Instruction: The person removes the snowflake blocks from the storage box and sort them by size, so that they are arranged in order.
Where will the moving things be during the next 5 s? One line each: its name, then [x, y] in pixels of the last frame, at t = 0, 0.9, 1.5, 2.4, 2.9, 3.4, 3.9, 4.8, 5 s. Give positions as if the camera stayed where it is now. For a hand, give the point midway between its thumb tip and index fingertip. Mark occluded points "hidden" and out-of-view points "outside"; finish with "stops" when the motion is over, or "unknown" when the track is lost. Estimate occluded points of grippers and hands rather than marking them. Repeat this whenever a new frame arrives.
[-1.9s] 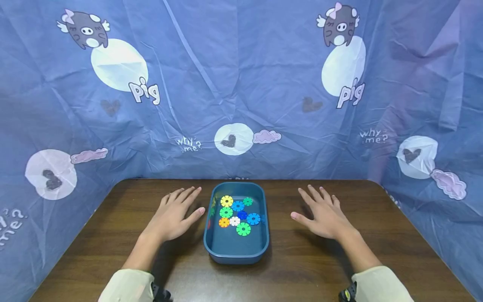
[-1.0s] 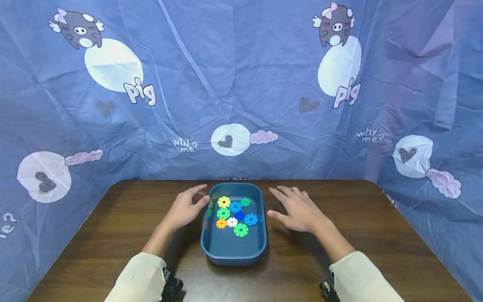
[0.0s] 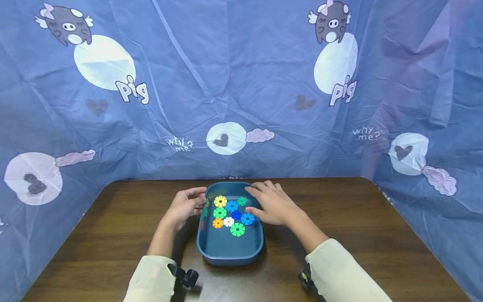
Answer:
large green snowflake block: [237, 229] [237, 229] [236, 229] [230, 229] [231, 231] [230, 230] [229, 227] [239, 202] [246, 195]
right hand: [242, 197] [229, 213] [231, 225] [226, 227] [227, 225] [226, 222] [226, 219] [236, 196] [243, 188]

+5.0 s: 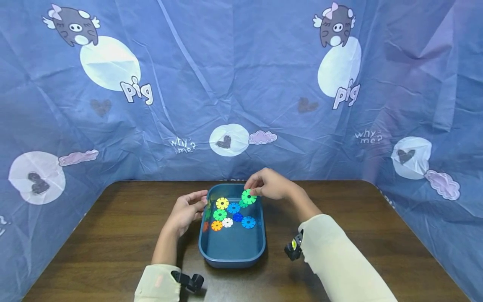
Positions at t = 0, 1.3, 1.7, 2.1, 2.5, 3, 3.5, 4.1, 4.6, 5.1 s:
large green snowflake block: [248, 197] [272, 195] [268, 191] stops
right hand: [246, 190] [272, 190] [269, 187] [270, 187] [270, 186] [268, 177] [259, 172] [245, 178] [235, 189] [231, 204]

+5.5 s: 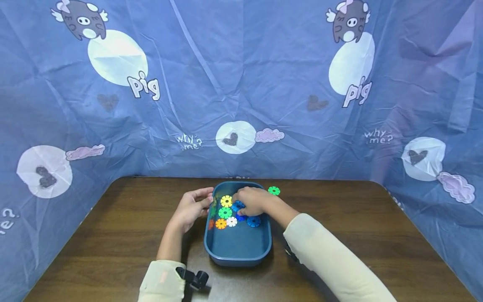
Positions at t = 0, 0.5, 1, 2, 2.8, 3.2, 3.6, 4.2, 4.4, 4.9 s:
large light blue snowflake block: [238, 206] [233, 216] [233, 216] [232, 217] [237, 197] [251, 186] [263, 180] [282, 184] [285, 186] [285, 189]
right hand: [232, 206] [228, 211] [226, 213] [228, 209] [234, 190] [248, 179] [260, 175] [280, 179] [284, 181] [285, 184]

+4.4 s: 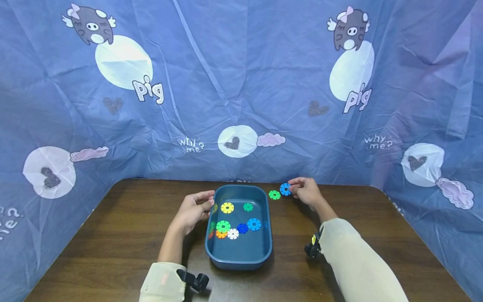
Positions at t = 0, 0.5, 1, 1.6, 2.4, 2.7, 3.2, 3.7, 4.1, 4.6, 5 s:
right hand: [284, 184] [285, 188] [286, 190] [287, 189] [263, 177] [249, 182] [232, 198] [230, 204] [229, 205] [229, 212] [231, 213]

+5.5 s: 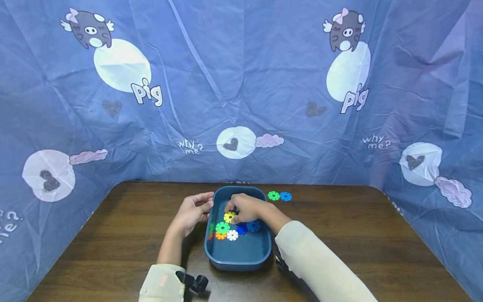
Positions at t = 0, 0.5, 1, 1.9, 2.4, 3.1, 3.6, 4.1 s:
large yellow snowflake block: [229, 216] [232, 216] [231, 217] [240, 201] [259, 194] [282, 190] [291, 195] [297, 195]
right hand: [226, 215] [228, 216] [228, 212] [238, 195] [256, 189] [280, 185] [289, 189] [294, 190]

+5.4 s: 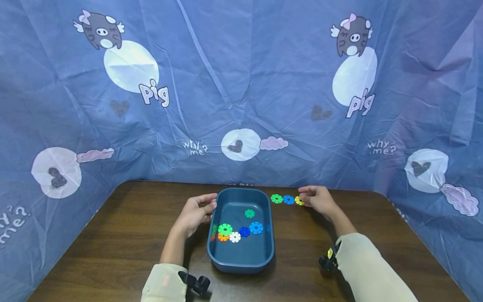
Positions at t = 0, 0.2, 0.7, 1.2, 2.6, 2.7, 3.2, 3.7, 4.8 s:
large light blue snowflake block: [256, 228] [256, 228] [256, 228] [256, 228] [239, 224] [239, 224] [237, 224] [237, 222] [237, 210]
right hand: [294, 192] [286, 190] [259, 195] [244, 213] [231, 220] [232, 220] [231, 220] [232, 221] [235, 203]

